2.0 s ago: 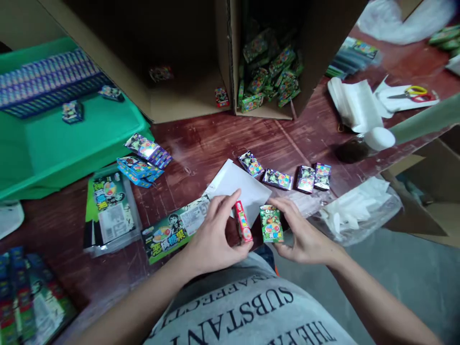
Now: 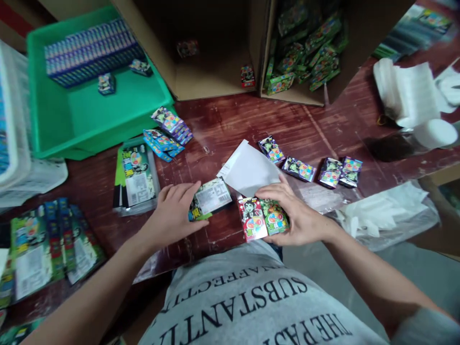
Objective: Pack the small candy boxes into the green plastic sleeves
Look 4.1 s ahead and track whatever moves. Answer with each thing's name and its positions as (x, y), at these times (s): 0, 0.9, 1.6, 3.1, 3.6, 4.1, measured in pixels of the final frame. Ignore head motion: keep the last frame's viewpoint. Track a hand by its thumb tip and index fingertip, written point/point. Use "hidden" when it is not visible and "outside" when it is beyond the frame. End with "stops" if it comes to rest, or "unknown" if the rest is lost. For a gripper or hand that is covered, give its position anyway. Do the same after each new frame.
green candy box: (275, 217) (227, 214) hidden hidden hidden hidden
green plastic sleeve: (201, 201) (198, 226) (199, 205) (203, 226) (223, 221) (209, 217)
white sticker sheet: (249, 170) (249, 170) (249, 170) (249, 170) (258, 178) (222, 171)
left hand: (207, 223)/(201, 183) (194, 242)/(194, 210) (202, 217)/(173, 185) (189, 204)/(189, 206) (235, 190)/(234, 192) (201, 191)/(204, 190)
right hand: (268, 240)/(258, 199) (237, 233)/(218, 204) (213, 201)/(208, 182) (206, 188)/(202, 190) (220, 171)/(219, 175) (209, 184)/(197, 163)

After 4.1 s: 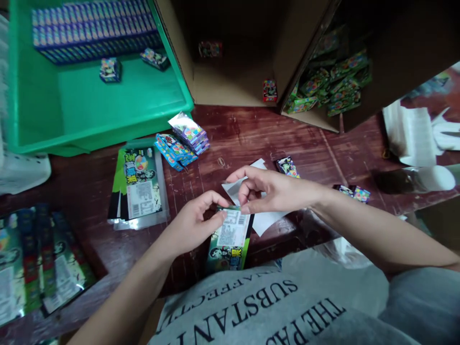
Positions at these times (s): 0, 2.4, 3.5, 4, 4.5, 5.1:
green plastic sleeve: (230, 241) outside stops
white sticker sheet: (259, 199) (229, 166) (247, 208) (252, 184) (251, 189) (247, 186)
green plastic sleeve: (142, 181) (142, 181) (142, 181) (142, 181) (142, 181) (119, 216)
left hand: (228, 215)/(228, 212) (150, 260)/(131, 234) (221, 169)/(221, 182) (237, 173)/(231, 159) (229, 189)/(225, 176) (92, 218)/(89, 214)
right hand: (245, 212)/(229, 186) (256, 172)/(246, 163) (264, 171)/(270, 181) (264, 157)/(263, 160) (263, 159)/(278, 139) (116, 212)/(87, 193)

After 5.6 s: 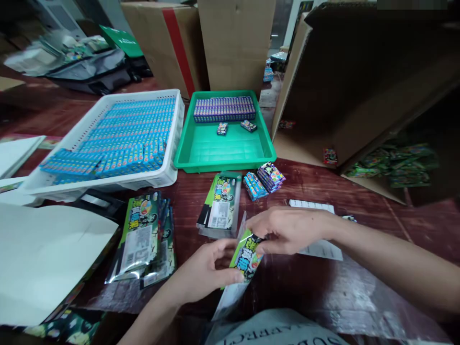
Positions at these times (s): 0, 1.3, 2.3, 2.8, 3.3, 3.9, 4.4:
green plastic sleeve: (244, 261) (258, 259) (252, 271) (245, 272) (231, 281) (225, 259) (233, 259)
blue candy box: hidden hidden hidden (253, 184) (256, 229) (286, 242) (291, 256)
left hand: (244, 274)/(248, 245) (249, 238)/(236, 214) (238, 233)/(237, 236) (245, 234)/(240, 238) (224, 242)/(221, 241) (198, 240)/(197, 244) (208, 240)/(207, 241)

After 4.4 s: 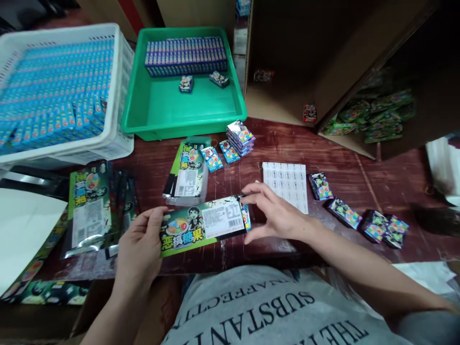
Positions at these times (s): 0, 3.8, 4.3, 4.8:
green plastic sleeve: (201, 225) (226, 212) (231, 206) (236, 201)
red candy box: (309, 113) (270, 215) hidden hidden
left hand: (162, 210)/(165, 211) (208, 182)/(201, 187) unknown
right hand: (248, 247)/(241, 206) (278, 235)/(274, 204) (336, 126)/(362, 113) (312, 216)/(315, 160)

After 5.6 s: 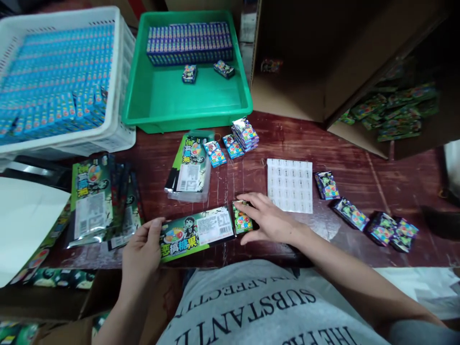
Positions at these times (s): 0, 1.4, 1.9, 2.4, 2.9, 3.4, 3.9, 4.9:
green plastic sleeve: hidden (249, 209) (257, 224) (267, 228) (270, 224) (272, 222) (281, 222) hidden
right hand: (243, 244)/(233, 206) (267, 194)/(263, 172) (270, 206)/(272, 187) (284, 207)/(279, 200) (296, 199)/(288, 200) (302, 159)/(297, 159) (315, 189)/(302, 174) (314, 197)/(318, 174)

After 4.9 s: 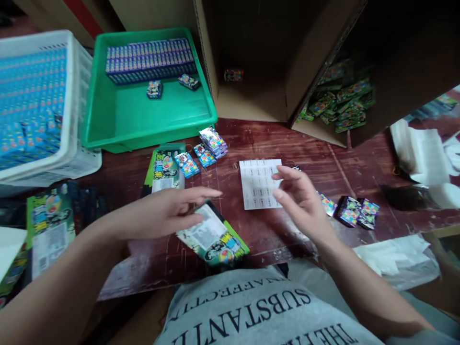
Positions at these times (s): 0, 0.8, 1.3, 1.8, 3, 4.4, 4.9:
green plastic sleeve: hidden (160, 267) (24, 255) (35, 245) stops
green plastic sleeve: (165, 170) (165, 170) (165, 170) (170, 187) (182, 246) (193, 245) (191, 250)
right hand: (273, 197)/(275, 174) (190, 253)/(184, 227) (14, 203)/(14, 205) (169, 235)/(166, 210) (179, 227)/(189, 219) (189, 213)/(178, 205) (173, 214)/(177, 212)

